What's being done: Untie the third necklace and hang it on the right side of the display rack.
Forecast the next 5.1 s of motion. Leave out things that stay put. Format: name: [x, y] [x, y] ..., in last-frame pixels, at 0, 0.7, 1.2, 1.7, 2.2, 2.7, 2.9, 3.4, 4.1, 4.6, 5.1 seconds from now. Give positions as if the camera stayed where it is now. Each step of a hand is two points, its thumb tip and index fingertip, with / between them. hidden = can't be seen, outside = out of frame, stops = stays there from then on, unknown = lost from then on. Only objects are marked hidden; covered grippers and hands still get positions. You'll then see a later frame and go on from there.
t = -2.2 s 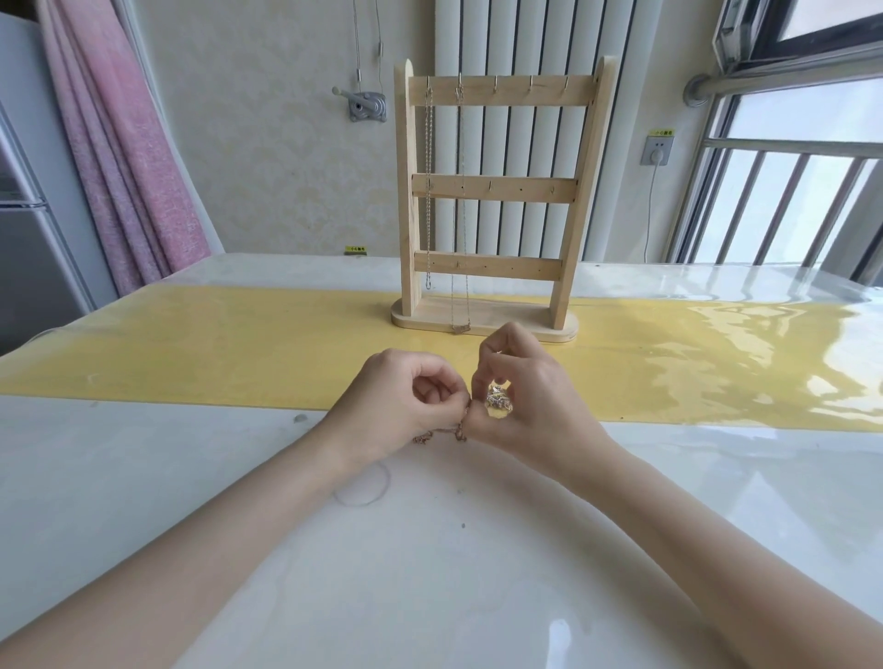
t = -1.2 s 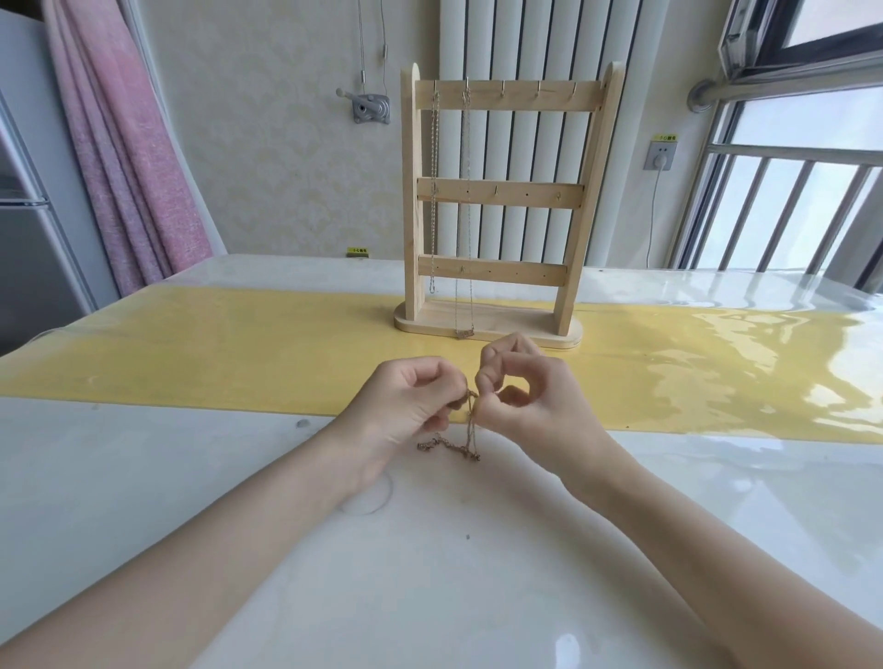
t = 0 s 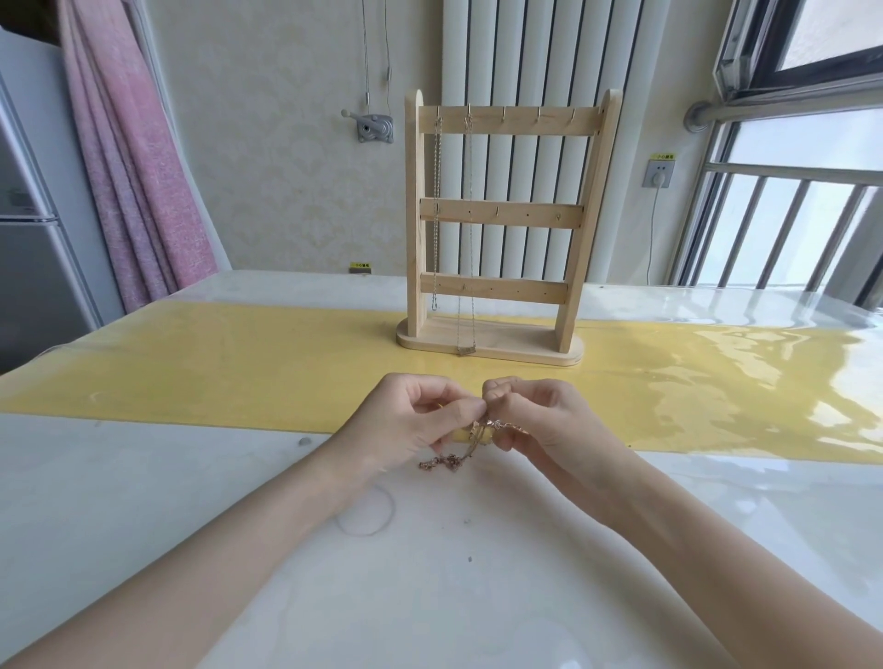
thin gold necklace with small charms: [466, 447] [476, 457] [480, 459] [479, 459] [473, 448] [477, 449] [477, 449] [484, 452] [471, 447] stops
left hand: [486, 406]/[487, 418] [489, 404]/[485, 411] [498, 422]/[492, 417] [492, 421]/[489, 423] [477, 417]/[474, 418] [485, 409]/[491, 405] [481, 412]/[495, 405] [491, 419]/[483, 414] [477, 403]/[465, 414] [477, 403]/[455, 380] [469, 393]/[454, 367]
right hand: [479, 407]/[480, 419] [484, 408]/[492, 415] [486, 408]/[504, 418] [491, 412]/[493, 440] [494, 407]/[512, 425] [492, 406]/[510, 394] [488, 404]/[511, 392] [492, 409]/[509, 395] [488, 413]/[501, 396] [482, 407]/[481, 402] [477, 414]/[472, 420]

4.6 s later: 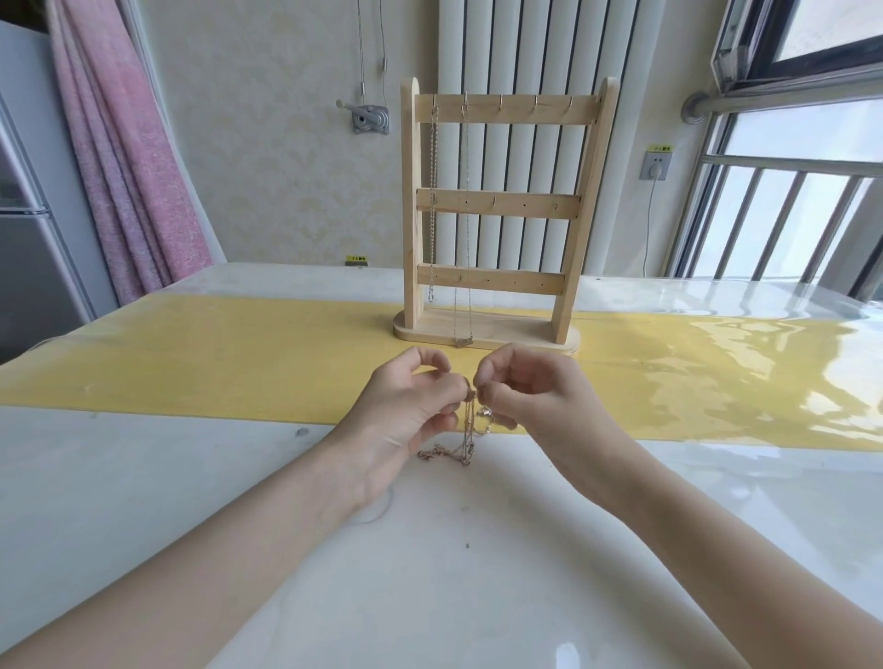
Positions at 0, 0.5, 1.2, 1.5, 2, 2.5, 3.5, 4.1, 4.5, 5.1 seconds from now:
thin gold necklace with small charms: [466, 433] [463, 435] [480, 432] [465, 438] [486, 414] [441, 398] [479, 378] [465, 383] [431, 384] [435, 398]
left hand: [474, 392]/[452, 368] [466, 382]/[451, 356] [481, 411]/[488, 398] [462, 397]/[480, 401] [454, 368]/[453, 364] [429, 360]/[422, 361] [445, 404]/[492, 406] [396, 332]/[396, 345] [359, 315]/[357, 326] [337, 281]/[343, 272]
right hand: [479, 395]/[478, 391] [475, 403]/[470, 409] [495, 395]/[512, 407] [484, 389]/[502, 399] [503, 341]/[515, 369] [466, 403]/[481, 428] [512, 355]/[517, 360] [532, 348]/[535, 354] [520, 362]/[526, 366] [496, 429]/[506, 428]

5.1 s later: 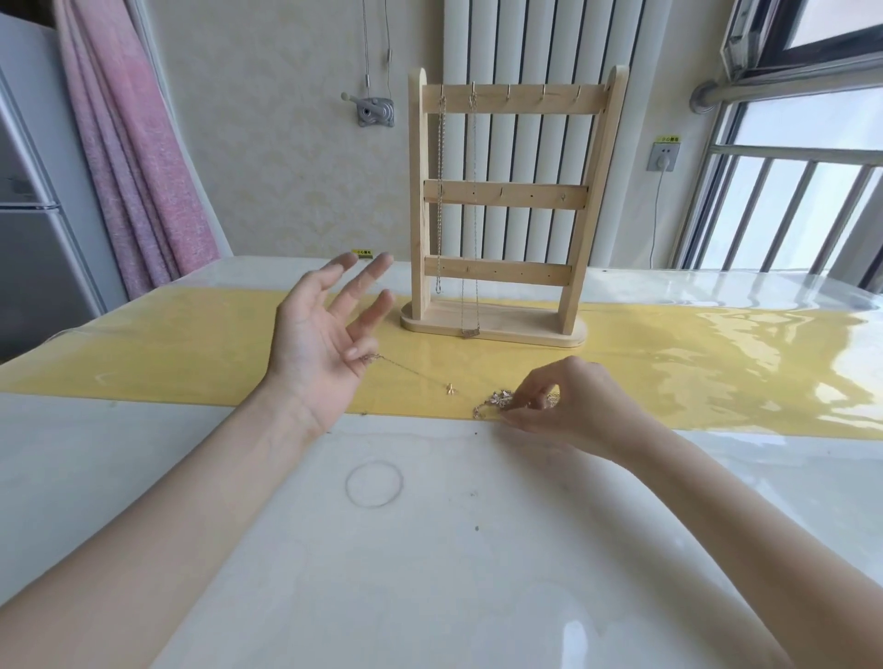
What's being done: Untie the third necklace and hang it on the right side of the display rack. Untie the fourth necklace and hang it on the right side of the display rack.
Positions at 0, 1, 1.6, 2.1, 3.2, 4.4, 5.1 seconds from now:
thin gold necklace with small charms: [444, 386] [463, 426] [446, 427] [478, 274] [493, 205] [506, 216] [506, 216]
silver necklace with sparkly pendant: [508, 400] [508, 400] [508, 400] [508, 400] [508, 400] [515, 401] [529, 387]
left hand: [348, 271]/[354, 262] [491, 360]/[498, 369] [452, 317]/[473, 335] [484, 169]/[488, 183] [489, 158]/[504, 174] [491, 388]/[490, 395] [517, 345]/[517, 348]
right hand: [504, 417]/[513, 416] [526, 344]/[507, 353] [498, 356]/[488, 371] [498, 172]/[491, 186] [540, 148]/[520, 163] [532, 393]/[541, 392] [524, 364]/[525, 358]

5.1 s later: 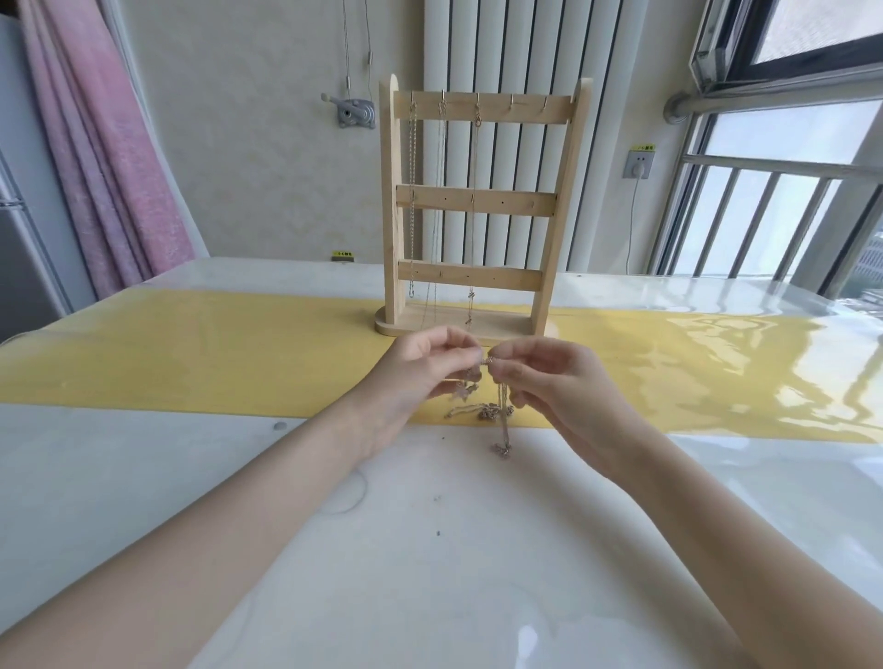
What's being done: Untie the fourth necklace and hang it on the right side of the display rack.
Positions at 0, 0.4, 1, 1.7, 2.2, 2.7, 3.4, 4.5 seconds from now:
silver necklace with sparkly pendant: [494, 393] [495, 390] [488, 395] [485, 413] [491, 425] [473, 413] [475, 420] [490, 381]
left hand: [483, 351]/[482, 354] [474, 364]/[480, 368] [482, 368]/[482, 367] [486, 377]/[492, 395] [491, 398]/[498, 413] [473, 377]/[468, 383] [482, 388]/[480, 402] [462, 330]/[461, 341]
right hand: [489, 370]/[490, 364] [499, 374]/[499, 373] [493, 373]/[485, 373] [485, 388]/[488, 401] [491, 390]/[503, 414] [484, 377]/[483, 381] [481, 396]/[485, 404] [496, 383]/[511, 396]

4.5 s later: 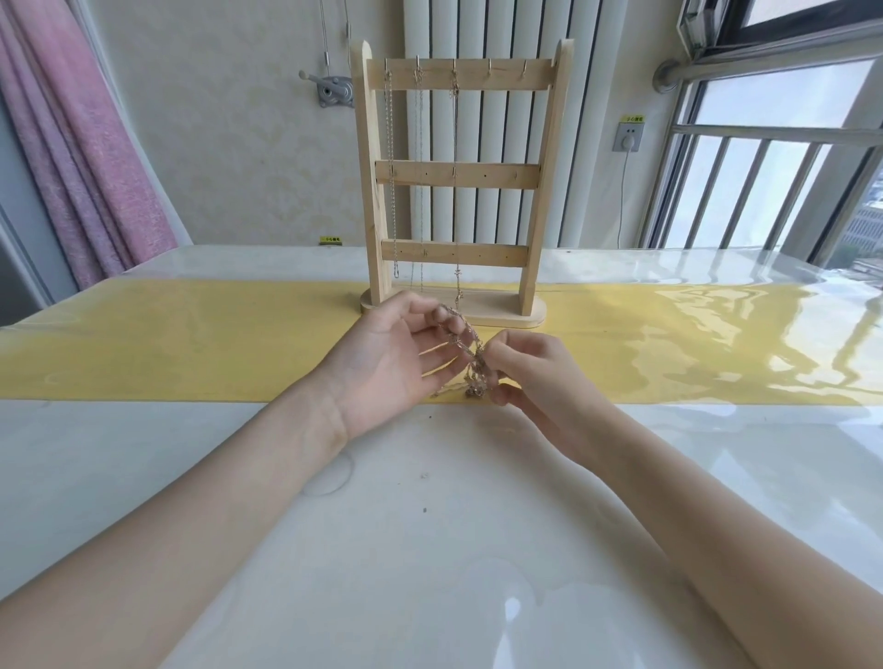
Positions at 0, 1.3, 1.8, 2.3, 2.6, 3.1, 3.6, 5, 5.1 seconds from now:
silver necklace with sparkly pendant: [473, 356] [478, 367] [473, 369] [460, 376] [462, 378] [463, 381] [473, 398] [469, 386] [470, 386]
left hand: [442, 305]/[442, 316] [475, 353]/[486, 347] [477, 359]/[468, 331] [468, 348]/[471, 340] [469, 349]/[475, 340] [466, 357]/[474, 350] [482, 377]/[482, 375] [468, 351]/[469, 359] [481, 355]/[469, 363]
right hand: [481, 358]/[496, 371] [502, 331]/[503, 334] [506, 327]/[496, 330] [468, 345]/[470, 351] [475, 347]/[471, 355] [477, 351]/[481, 363] [486, 374]/[498, 388] [470, 350]/[480, 331] [469, 354]/[480, 323]

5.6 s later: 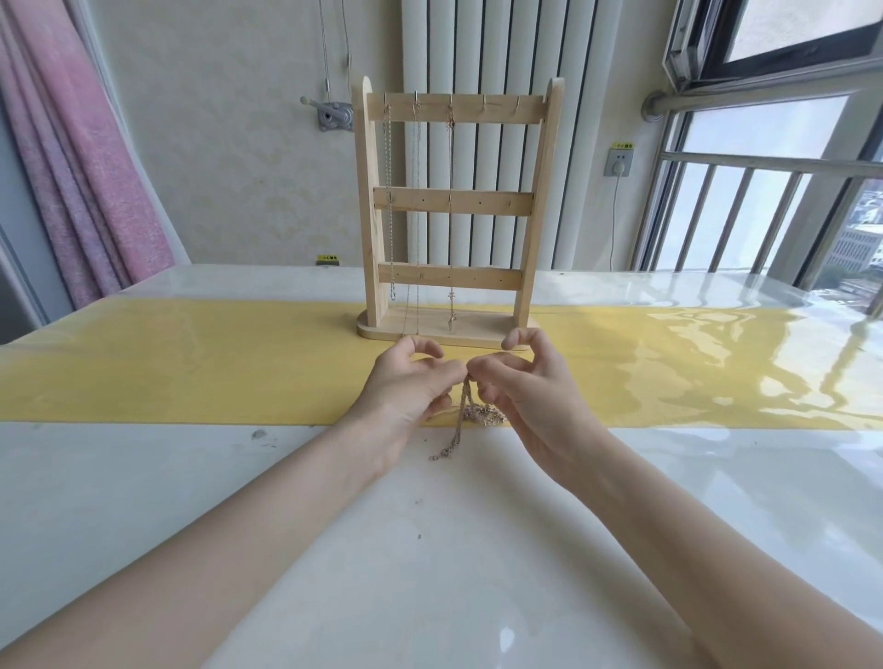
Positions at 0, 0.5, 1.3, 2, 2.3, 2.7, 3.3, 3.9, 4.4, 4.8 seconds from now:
silver necklace with sparkly pendant: [464, 406] [448, 399] [474, 354] [470, 350] [466, 335] [480, 306] [427, 244] [463, 202] [478, 206] [477, 221]
left hand: [463, 368]/[447, 353] [458, 357]/[445, 345] [429, 301]/[423, 289] [464, 327]/[482, 329] [463, 297]/[480, 302] [477, 244]/[496, 251] [339, 180]/[349, 175] [428, 293]/[429, 291] [468, 301]/[467, 299] [472, 324]/[464, 320]
right hand: [471, 369]/[503, 344] [458, 374]/[490, 353] [509, 375]/[535, 369] [460, 355]/[451, 360] [471, 343]/[458, 348] [480, 300]/[466, 307] [509, 313]/[504, 317] [483, 83]/[474, 96] [470, 97]/[475, 91] [483, 86]/[471, 82]

